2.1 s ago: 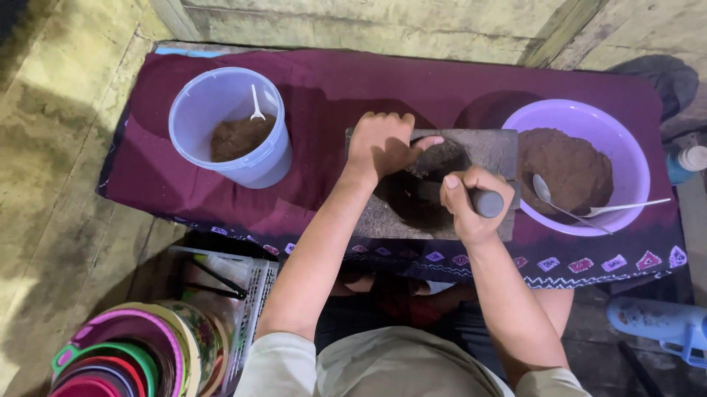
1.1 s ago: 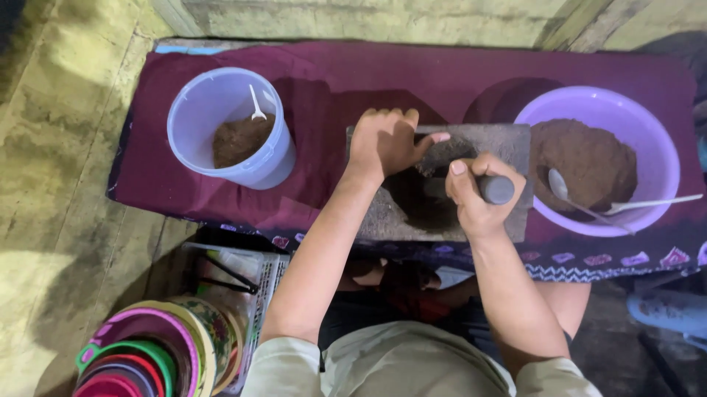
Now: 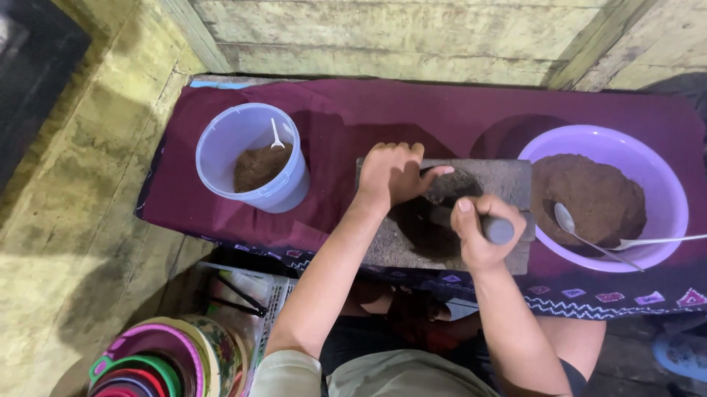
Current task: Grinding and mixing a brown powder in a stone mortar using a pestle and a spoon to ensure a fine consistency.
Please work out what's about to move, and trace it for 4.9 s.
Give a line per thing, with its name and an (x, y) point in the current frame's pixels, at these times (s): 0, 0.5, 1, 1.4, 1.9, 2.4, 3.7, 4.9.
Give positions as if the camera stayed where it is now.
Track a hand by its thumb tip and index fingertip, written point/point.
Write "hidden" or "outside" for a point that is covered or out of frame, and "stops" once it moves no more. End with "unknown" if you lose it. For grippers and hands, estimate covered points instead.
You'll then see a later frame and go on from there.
dark grey pestle: (464, 223) (479, 241) (505, 250) (472, 237) (486, 253) (480, 218) (467, 234) (457, 209)
right hand: (458, 196)/(469, 230) (485, 221)/(493, 256) (586, 316)/(606, 325) (477, 227)/(482, 264) (543, 287)/(538, 311) (476, 192)/(477, 215) (463, 211)/(475, 245) (448, 183)/(467, 216)

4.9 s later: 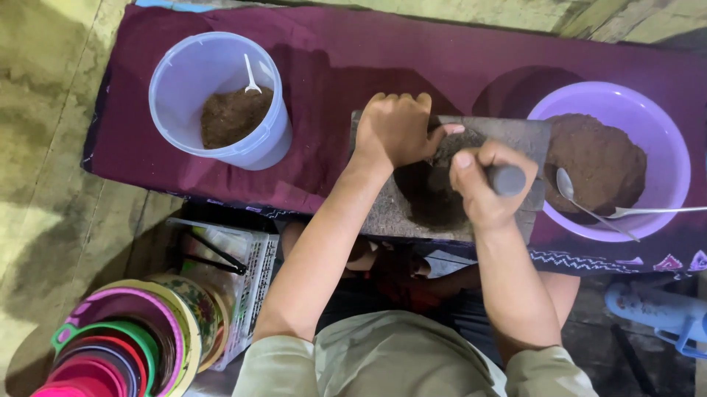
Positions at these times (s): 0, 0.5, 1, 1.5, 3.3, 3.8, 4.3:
dark grey pestle: (471, 180) (490, 198) (521, 227) (481, 219) (491, 216) (475, 202) (484, 179)
right hand: (463, 148)/(480, 188) (491, 171)/(502, 207) (555, 223)/(574, 249) (488, 201)/(495, 234) (528, 198)/(531, 233) (478, 176)/(492, 212) (486, 147)/(497, 179)

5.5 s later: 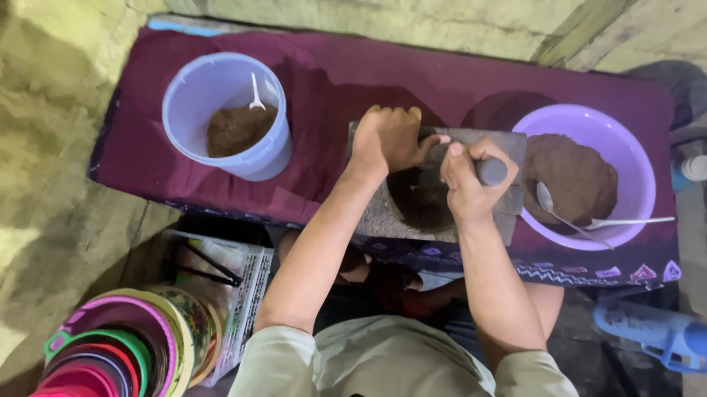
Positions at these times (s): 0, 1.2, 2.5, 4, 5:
dark grey pestle: (460, 176) (483, 188) (467, 175) (507, 199) (464, 176)
right hand: (455, 143)/(468, 173) (521, 216)/(538, 214) (461, 148)/(475, 179) (510, 181)/(518, 209) (456, 151)/(471, 182)

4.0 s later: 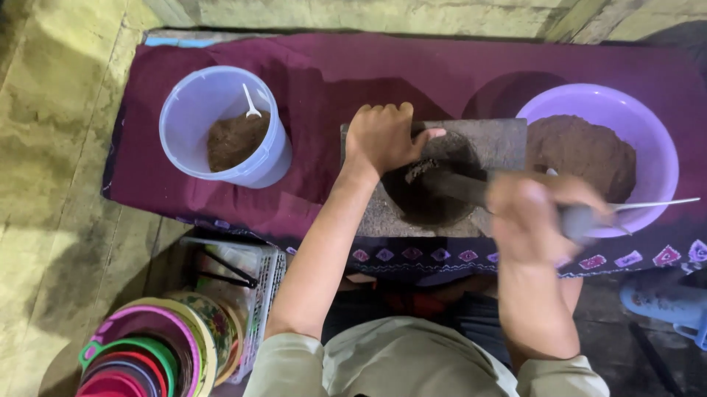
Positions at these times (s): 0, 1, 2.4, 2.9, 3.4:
dark grey pestle: (503, 200) (459, 176) (469, 185) (446, 178) (453, 177)
right hand: (504, 181)/(514, 209) (448, 150)/(467, 181) (462, 159)/(474, 190) (437, 151)/(458, 186) (439, 153)/(461, 180)

